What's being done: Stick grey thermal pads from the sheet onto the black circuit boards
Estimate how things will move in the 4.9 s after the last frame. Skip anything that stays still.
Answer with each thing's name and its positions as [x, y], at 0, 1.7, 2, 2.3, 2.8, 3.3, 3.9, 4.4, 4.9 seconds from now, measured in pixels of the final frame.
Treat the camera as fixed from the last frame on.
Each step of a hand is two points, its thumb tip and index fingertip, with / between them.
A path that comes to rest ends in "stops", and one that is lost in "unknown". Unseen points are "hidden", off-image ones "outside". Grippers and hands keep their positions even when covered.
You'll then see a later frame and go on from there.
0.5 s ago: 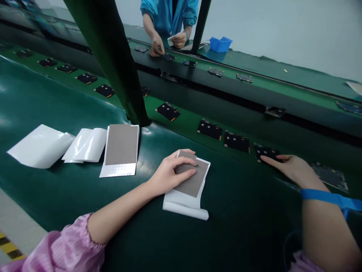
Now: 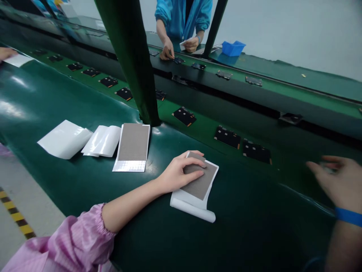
black circuit board: [328, 166] hidden outside outside outside outside hidden hidden hidden
black circuit board: [257, 152] [257, 152] [306, 169] [299, 178] [299, 178] [318, 184] outside hidden hidden
black circuit board: [227, 137] [227, 137] [227, 137] [227, 137] [227, 137] [227, 137] [227, 137] [330, 173] [336, 180]
left hand: [203, 174]/[206, 169] [200, 162]/[191, 142] [201, 163]/[198, 159] [202, 164]/[198, 165] [203, 168]/[201, 167] [204, 168]/[200, 169] [204, 168]/[198, 168] stops
right hand: [300, 157]/[311, 159] [297, 161]/[309, 169] [303, 166]/[325, 172] [274, 164]/[285, 161] [210, 165]/[209, 168] [304, 179]/[329, 175] [316, 168]/[315, 171] [320, 169]/[323, 171] unknown

